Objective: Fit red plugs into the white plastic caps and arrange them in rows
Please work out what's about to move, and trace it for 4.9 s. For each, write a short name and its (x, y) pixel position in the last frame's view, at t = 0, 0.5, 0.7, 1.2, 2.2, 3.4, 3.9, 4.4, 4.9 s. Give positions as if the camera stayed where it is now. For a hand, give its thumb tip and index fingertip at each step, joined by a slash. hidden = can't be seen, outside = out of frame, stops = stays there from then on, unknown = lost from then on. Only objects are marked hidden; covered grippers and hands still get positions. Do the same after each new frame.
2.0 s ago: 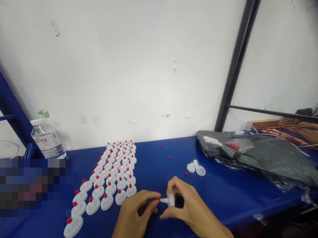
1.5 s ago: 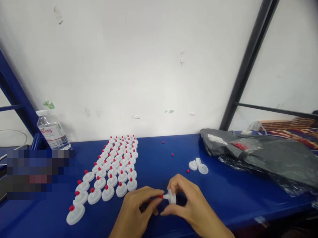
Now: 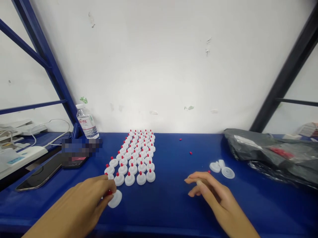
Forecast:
white plastic nozzle cap: (151, 192) (115, 191) stops
white plastic nozzle cap: (228, 173) (228, 173) (229, 171) (232, 174) (190, 189) (193, 196) (192, 198) (148, 188) (130, 192)
small red plug: (144, 189) (113, 185) stops
small red plug: (209, 172) (209, 172) (209, 172) (210, 170) (176, 182) (183, 192) (182, 191) (144, 181) (128, 186)
right hand: (197, 182)/(188, 179) (204, 179)/(197, 178) (225, 169)/(222, 163) (227, 174)/(229, 169) (188, 194)/(187, 184) (191, 203)/(188, 188) (190, 208)/(189, 196) (193, 198)/(189, 184) (192, 197)/(188, 189)

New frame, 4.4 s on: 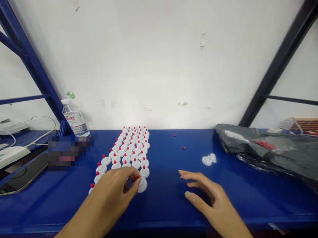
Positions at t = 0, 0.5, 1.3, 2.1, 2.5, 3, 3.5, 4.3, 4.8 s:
white plastic nozzle cap: (142, 185) (124, 190) (124, 185) (121, 185) stops
white plastic nozzle cap: (207, 161) (207, 161) (207, 161) (202, 169) (206, 179) (194, 191) (193, 199) (189, 190) (191, 191)
small red plug: (138, 178) (121, 184) (118, 182) (119, 179) stops
small red plug: (184, 148) (184, 148) (184, 148) hidden hidden (176, 181) (184, 191) (180, 186) (180, 187)
left hand: (139, 180)/(141, 185) (119, 184)/(120, 190) (120, 178)/(121, 179) (183, 148)/(185, 150) (182, 158)/(186, 156) (180, 182)/(180, 181) (188, 192)/(189, 194) (184, 184)/(184, 185) (187, 188)/(188, 187)
right hand: (186, 192)/(182, 179) (185, 191)/(181, 184) (190, 184)/(186, 183) (208, 168)/(205, 168) (205, 171)/(201, 167) (188, 178)/(190, 173) (186, 186)/(189, 180) (186, 199)/(188, 186) (188, 198)/(190, 189)

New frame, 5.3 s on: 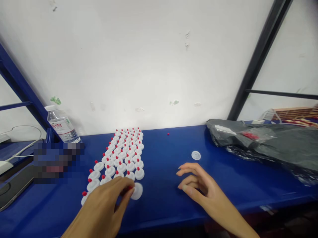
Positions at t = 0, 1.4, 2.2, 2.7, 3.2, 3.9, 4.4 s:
white plastic nozzle cap: (137, 191) (126, 190) stops
white plastic nozzle cap: (196, 155) (205, 160) (184, 173) (181, 185) (182, 192) (174, 192) (141, 186)
small red plug: (133, 188) (125, 183) stops
small red plug: (168, 134) hidden (168, 176) (169, 187) (172, 189) (166, 191) (137, 180)
left hand: (135, 188)/(136, 192) (176, 133)/(172, 131) (169, 178)/(172, 172) (170, 186)/(167, 173) (173, 189)/(177, 188) (167, 191)/(170, 195) (134, 180)/(137, 183)
right hand: (183, 184)/(180, 170) (203, 161)/(198, 155) (186, 176)/(183, 168) (181, 193)/(177, 182) (180, 203)/(178, 190) (178, 207)/(175, 189) (184, 190)/(178, 185)

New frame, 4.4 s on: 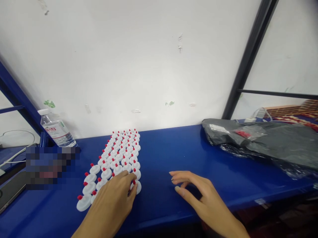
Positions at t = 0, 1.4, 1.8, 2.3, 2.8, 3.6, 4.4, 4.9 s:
left hand: (131, 182)/(134, 185) (76, 160)/(87, 155) (82, 157)/(93, 155) (75, 160)/(87, 153) (87, 208)/(81, 177) (176, 217)/(172, 184) (177, 212)/(173, 184) (176, 212)/(173, 184)
right hand: (178, 189)/(173, 184) (184, 174)/(181, 173) (184, 174)/(180, 175) (184, 174)/(179, 175) (176, 178)/(173, 177) (184, 190)/(176, 170) (182, 191)/(175, 171) unknown

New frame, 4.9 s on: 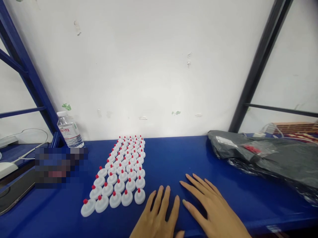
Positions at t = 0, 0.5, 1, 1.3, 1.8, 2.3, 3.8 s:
left hand: (181, 228)/(178, 196) (180, 228)/(179, 196) (181, 229)/(180, 196) (180, 229)/(179, 197) (179, 229)/(179, 197) (180, 229)/(179, 197) (140, 181)/(141, 181)

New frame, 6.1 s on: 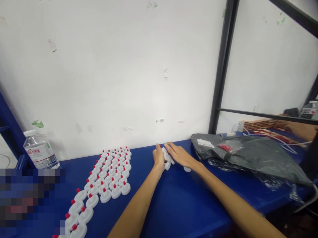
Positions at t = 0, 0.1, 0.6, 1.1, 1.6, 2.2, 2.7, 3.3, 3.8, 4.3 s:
handful of white caps with red plugs: (167, 159) (168, 159) (167, 158) (176, 162) (177, 165) stops
handful of white caps with red plugs: (76, 217) (76, 217) (76, 217) (76, 217) (76, 217) (76, 217) (76, 224) (86, 213) (85, 212) (100, 173)
left hand: (160, 142)/(163, 151) (159, 142)/(164, 150) (157, 144)/(162, 150) (164, 148)/(167, 152) (165, 151)/(168, 149) (105, 213)/(107, 180) (93, 208)/(95, 193) (97, 195)/(97, 198) (96, 192)/(88, 209) (106, 161)/(95, 178)
right hand: (168, 146)/(166, 149) (166, 148)/(164, 149) (165, 148)/(162, 147) (173, 148)/(174, 148) (173, 146)/(174, 148) (171, 146)/(169, 149) (169, 148)/(167, 152) (169, 150)/(165, 154) (169, 149)/(166, 154) (169, 147)/(165, 150)

